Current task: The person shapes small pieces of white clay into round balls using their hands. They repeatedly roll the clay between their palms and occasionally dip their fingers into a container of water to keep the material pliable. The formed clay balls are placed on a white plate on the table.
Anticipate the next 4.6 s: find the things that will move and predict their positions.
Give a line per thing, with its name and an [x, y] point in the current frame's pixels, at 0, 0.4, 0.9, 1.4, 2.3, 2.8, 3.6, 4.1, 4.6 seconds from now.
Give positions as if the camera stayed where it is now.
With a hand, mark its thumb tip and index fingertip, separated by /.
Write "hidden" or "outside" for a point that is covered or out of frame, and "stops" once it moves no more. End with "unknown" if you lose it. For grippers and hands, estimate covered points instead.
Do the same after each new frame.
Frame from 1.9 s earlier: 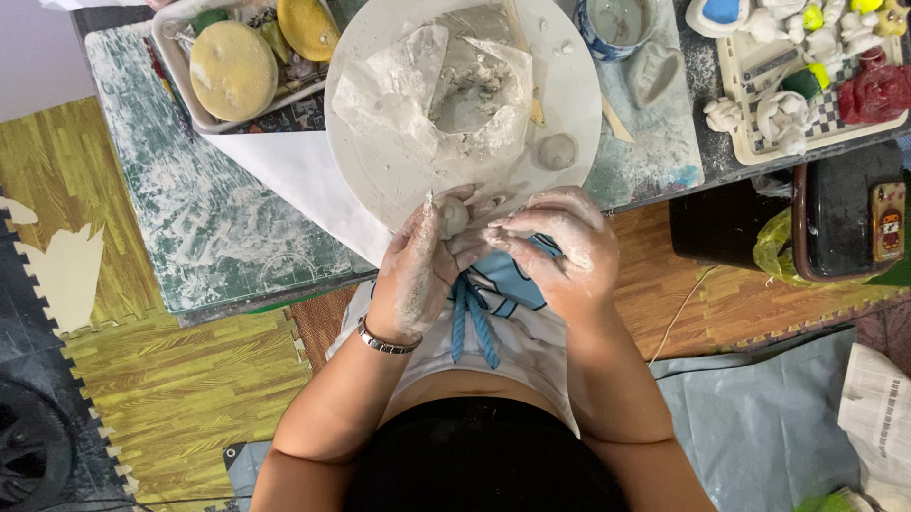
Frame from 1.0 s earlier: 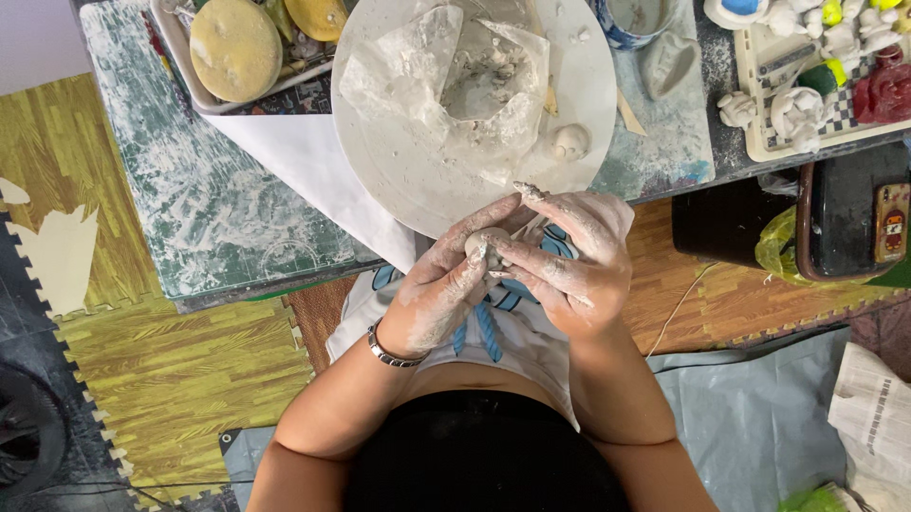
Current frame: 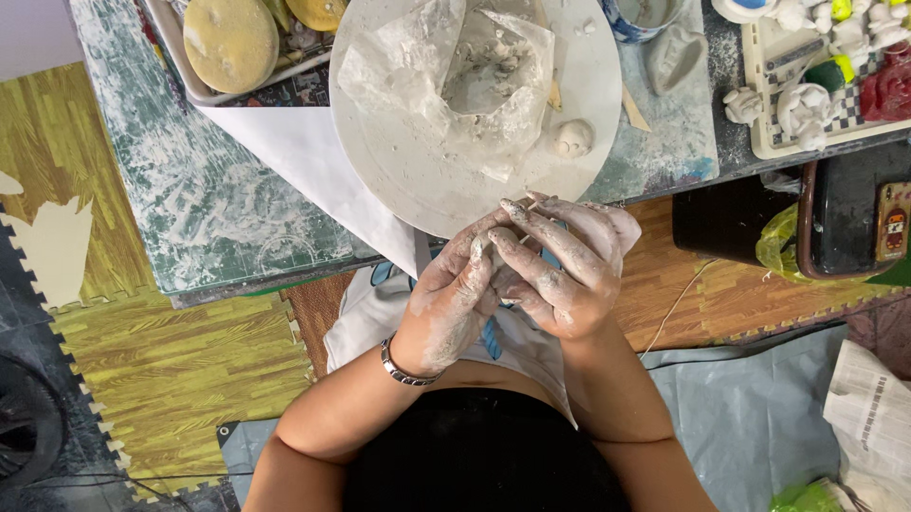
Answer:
small white clay ball: [497, 252] [493, 249] [494, 257] [496, 257] [497, 265] [481, 238] [490, 232] [478, 227] [476, 232]
left hand: [477, 259]/[508, 211] [477, 257]/[509, 207] [503, 285]/[500, 207] [510, 283]/[497, 205] [467, 252]/[519, 216] [441, 232]/[505, 201] [459, 243]/[477, 196] [438, 228]/[480, 191] [441, 227]/[487, 204]
right hand: [494, 295]/[499, 231] [528, 302]/[521, 227] [535, 236]/[517, 161] [531, 228]/[511, 174] [500, 273]/[507, 240] [544, 240]/[553, 185] [476, 262]/[498, 201] [479, 280]/[510, 184] [459, 280]/[497, 196]

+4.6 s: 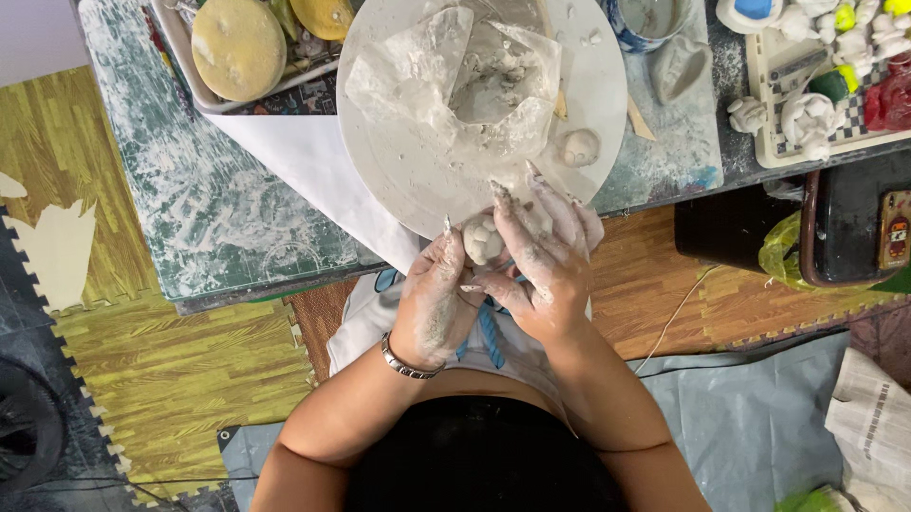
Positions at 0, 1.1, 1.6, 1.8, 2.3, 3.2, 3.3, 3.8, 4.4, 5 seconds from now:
small white clay ball: [483, 239] [492, 236] [493, 238] [501, 256] [511, 258] [447, 205] stops
left hand: [449, 234]/[494, 212] [473, 243]/[493, 202] [475, 248]/[493, 200] [489, 278]/[493, 217] [517, 287]/[498, 225] [444, 241]/[443, 178] [433, 225]/[433, 173] [417, 188]/[410, 135] [451, 105]/[455, 40] [450, 114]/[451, 45]
right hand: [466, 286]/[505, 204] [481, 268]/[510, 194] [504, 278]/[513, 203] [571, 279]/[544, 203] [584, 288]/[534, 209] [522, 145]/[520, 111] [509, 115]/[510, 97] [528, 121]/[540, 93] [519, 104]/[535, 75] [590, 63]/[619, 54]

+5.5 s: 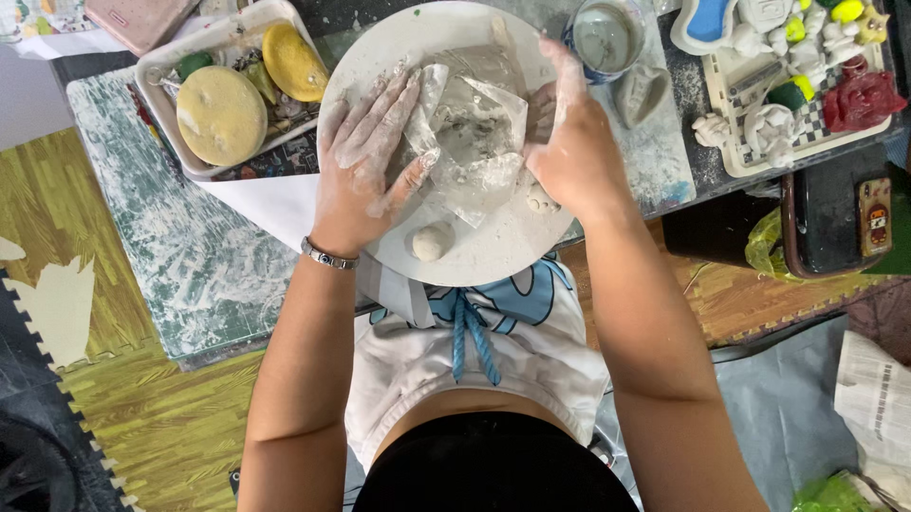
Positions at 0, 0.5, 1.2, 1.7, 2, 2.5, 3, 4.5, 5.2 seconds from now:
long wooden sculpting tool: [524, 92] [530, 81] [552, 84] [554, 52] [542, 38] [546, 53] [546, 105] [512, 64] [512, 64]
left hand: [431, 159]/[411, 83] [430, 162]/[410, 86] [450, 178]/[442, 110] [444, 176]/[447, 113] [447, 179]/[449, 113] [446, 184]/[448, 116] [439, 177]/[450, 114] [421, 173]/[402, 98] [393, 178]/[391, 144]
right hand: [525, 140]/[550, 38] [549, 123]/[561, 42] [505, 92]/[515, 81] [507, 84]/[522, 75] [503, 82]/[522, 67] [513, 85]/[531, 73] [504, 115]/[509, 121] [452, 161]/[460, 142] [457, 165]/[466, 140]

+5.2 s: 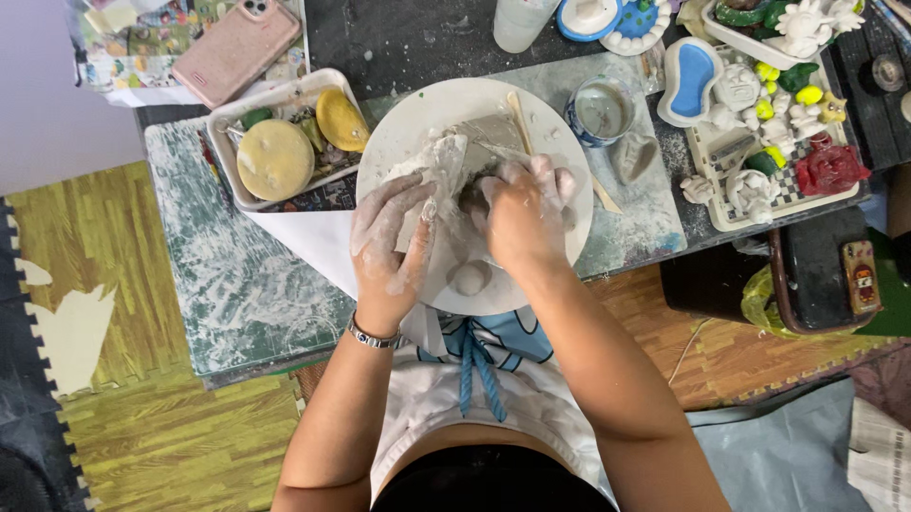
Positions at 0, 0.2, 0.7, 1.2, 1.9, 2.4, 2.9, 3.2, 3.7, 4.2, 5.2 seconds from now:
rough lump of white clay: hidden hidden [498, 197] [497, 174] [479, 157] [491, 157] [498, 153] [512, 161] [518, 156] [490, 161] [484, 169]
left hand: [427, 217]/[427, 189] [424, 214]/[421, 190] [474, 196]/[469, 175] [457, 172]/[456, 176] [475, 168]/[470, 160] [491, 170]/[486, 161] [487, 175]/[476, 165] [477, 190]/[473, 164] [496, 198]/[489, 156] [462, 167]/[458, 154] [483, 172]/[483, 167]
right hand: [476, 211]/[484, 190] [473, 204]/[483, 184] [509, 208]/[518, 190] [493, 182]/[498, 161] [489, 161]/[479, 153] [502, 161]/[491, 139] [508, 148]/[491, 134] [511, 144]/[503, 153] [511, 144]/[511, 130] [496, 148]/[490, 126] [494, 167]/[479, 151]

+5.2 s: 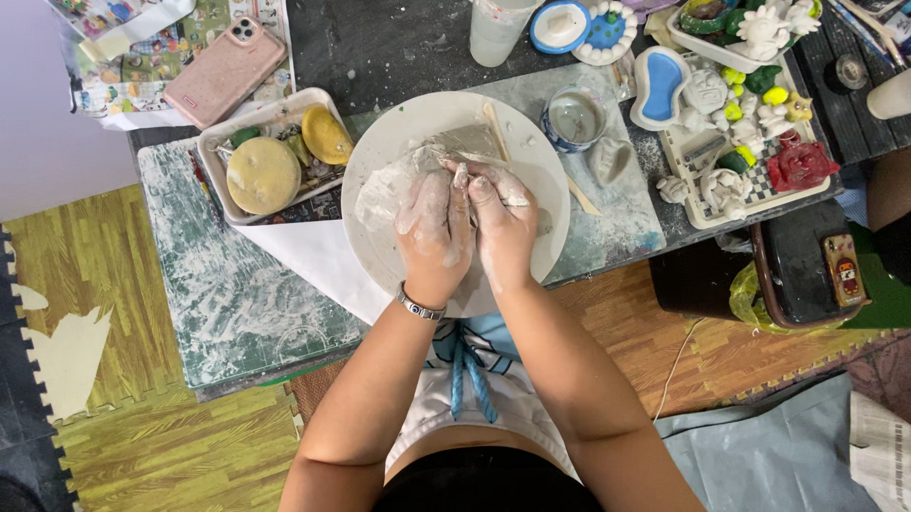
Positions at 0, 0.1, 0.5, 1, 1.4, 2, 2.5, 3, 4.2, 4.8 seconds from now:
rough lump of white clay: [464, 182] [463, 182] [500, 174] [501, 179] [483, 190] [510, 173] [476, 188] hidden hidden [451, 195]
left hand: [461, 185]/[461, 179] [458, 186]/[460, 177] [466, 206]/[457, 189] [490, 195]/[462, 136] [472, 191]/[475, 165] [459, 191]/[457, 172] [473, 191]/[473, 188] [476, 187]/[472, 185] [451, 187]/[442, 162] [440, 191]/[448, 181]
right hand: [474, 180]/[459, 166] [480, 175]/[461, 165] [534, 143]/[501, 153] [510, 144]/[489, 162] [499, 161]/[476, 171] [532, 144]/[500, 146] [491, 180]/[466, 164] [493, 180]/[480, 172] [482, 172]/[490, 186] [475, 217]/[470, 174]

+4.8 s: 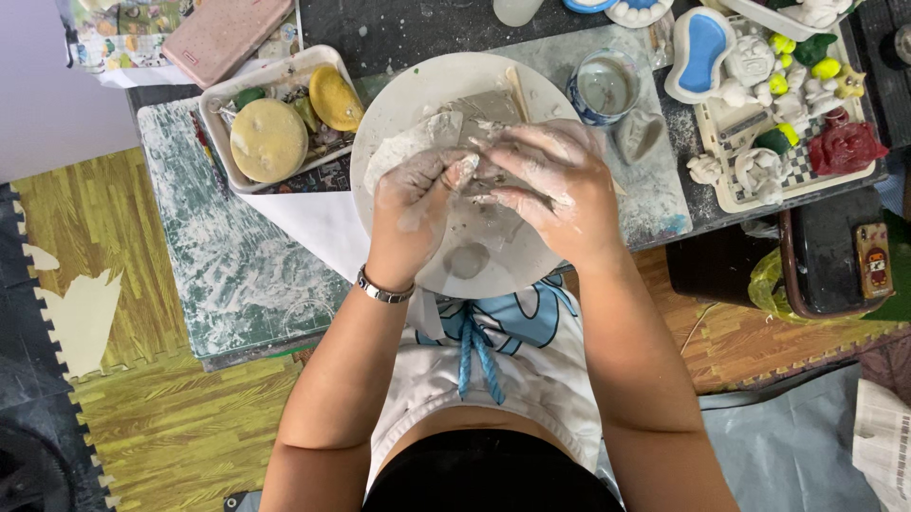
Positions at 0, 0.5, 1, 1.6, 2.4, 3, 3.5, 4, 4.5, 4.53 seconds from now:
rough lump of white clay: [473, 172] [501, 179] hidden hidden hidden hidden hidden hidden hidden hidden
left hand: [461, 167]/[470, 157] [497, 185]/[511, 165] [512, 212]/[509, 194] [522, 220]/[518, 202] [535, 235]/[507, 219] [437, 150]/[454, 120] [410, 163]/[440, 122] [407, 234]/[388, 117] [516, 250]/[495, 145] [520, 257]/[501, 151]
right hand: [497, 197]/[495, 150] [501, 193]/[508, 171] outside outside outside [517, 46]/[508, 36] [451, 184]/[445, 172] [479, 264]/[435, 202] [559, 181]/[517, 102] [571, 180]/[530, 96]

